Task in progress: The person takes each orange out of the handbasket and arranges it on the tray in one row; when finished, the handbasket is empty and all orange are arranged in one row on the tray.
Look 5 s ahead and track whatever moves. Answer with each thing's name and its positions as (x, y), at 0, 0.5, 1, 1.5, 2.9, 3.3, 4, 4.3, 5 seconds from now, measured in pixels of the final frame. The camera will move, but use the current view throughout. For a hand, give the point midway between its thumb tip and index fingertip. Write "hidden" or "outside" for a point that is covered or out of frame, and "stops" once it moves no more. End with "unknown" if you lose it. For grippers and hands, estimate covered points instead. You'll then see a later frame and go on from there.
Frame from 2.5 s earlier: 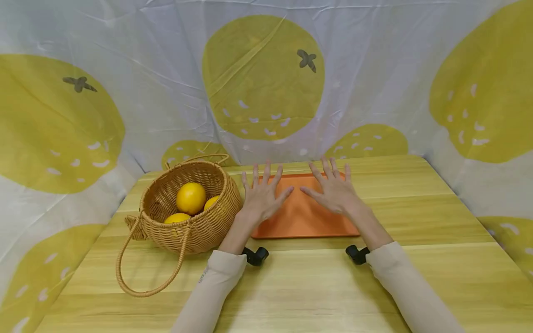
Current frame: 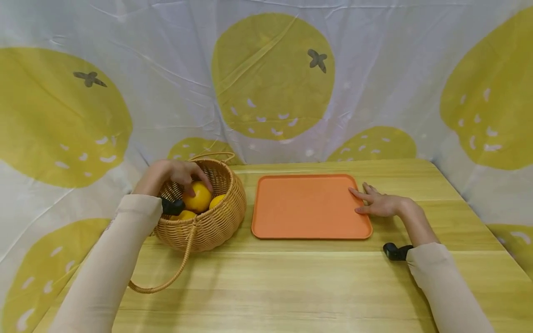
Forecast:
orange: (197, 196) (197, 197) (198, 198) (198, 196) (287, 141) (283, 163) (273, 175) stops
left hand: (195, 195) (202, 196) (203, 197) (199, 197) (289, 132) (282, 156) (273, 169) (271, 171) (268, 171)

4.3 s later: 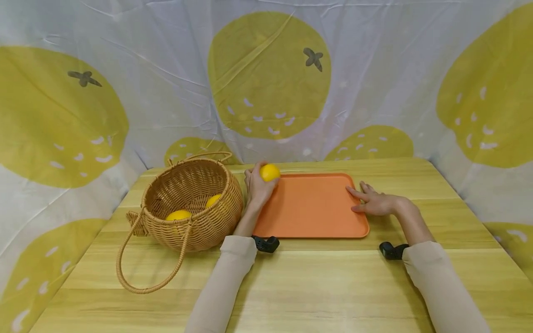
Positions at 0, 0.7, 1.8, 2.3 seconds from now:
left hand: (268, 171) (264, 171) (264, 160) (283, 112)

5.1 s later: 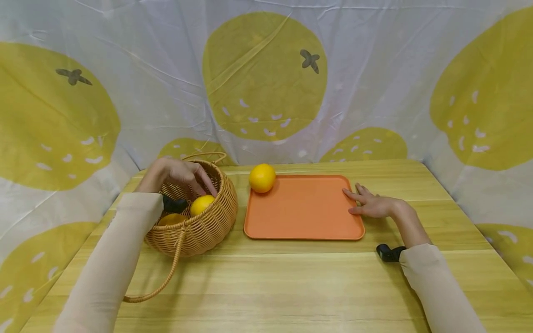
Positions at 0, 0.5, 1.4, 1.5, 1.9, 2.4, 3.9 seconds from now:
orange: (202, 206) (197, 207) (199, 199) (199, 199) (194, 199) (195, 195) (261, 123)
left hand: (205, 197) (200, 201) (201, 196) (201, 194) (197, 197) (200, 192) (255, 108)

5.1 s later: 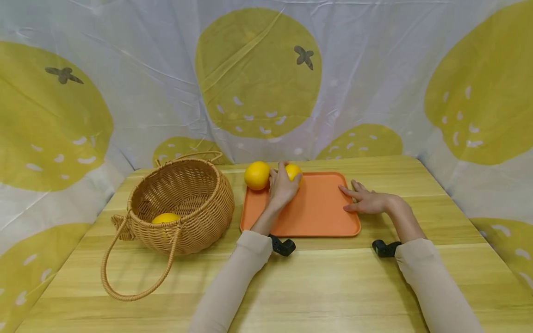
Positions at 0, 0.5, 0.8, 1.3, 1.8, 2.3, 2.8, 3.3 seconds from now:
left hand: (289, 168) (285, 173) (286, 172) (284, 171) (283, 169) (282, 170) (283, 159) (271, 96)

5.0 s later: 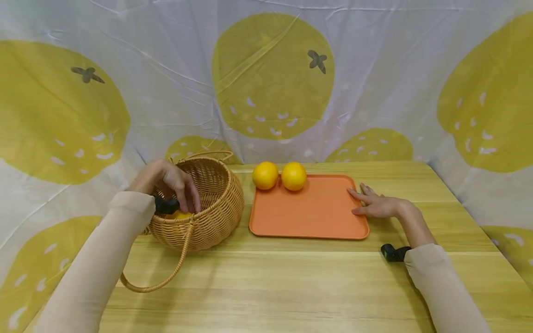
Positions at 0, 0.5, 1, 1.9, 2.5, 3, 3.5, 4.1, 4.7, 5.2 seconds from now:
orange: (178, 216) (180, 215) (183, 214) (197, 199) (194, 189) (199, 170) (238, 139) (316, 151) (335, 177) (329, 177)
left hand: (186, 213) (186, 217) (185, 217) (199, 195) (197, 186) (198, 165) (237, 132) (315, 143) (333, 169) (324, 174)

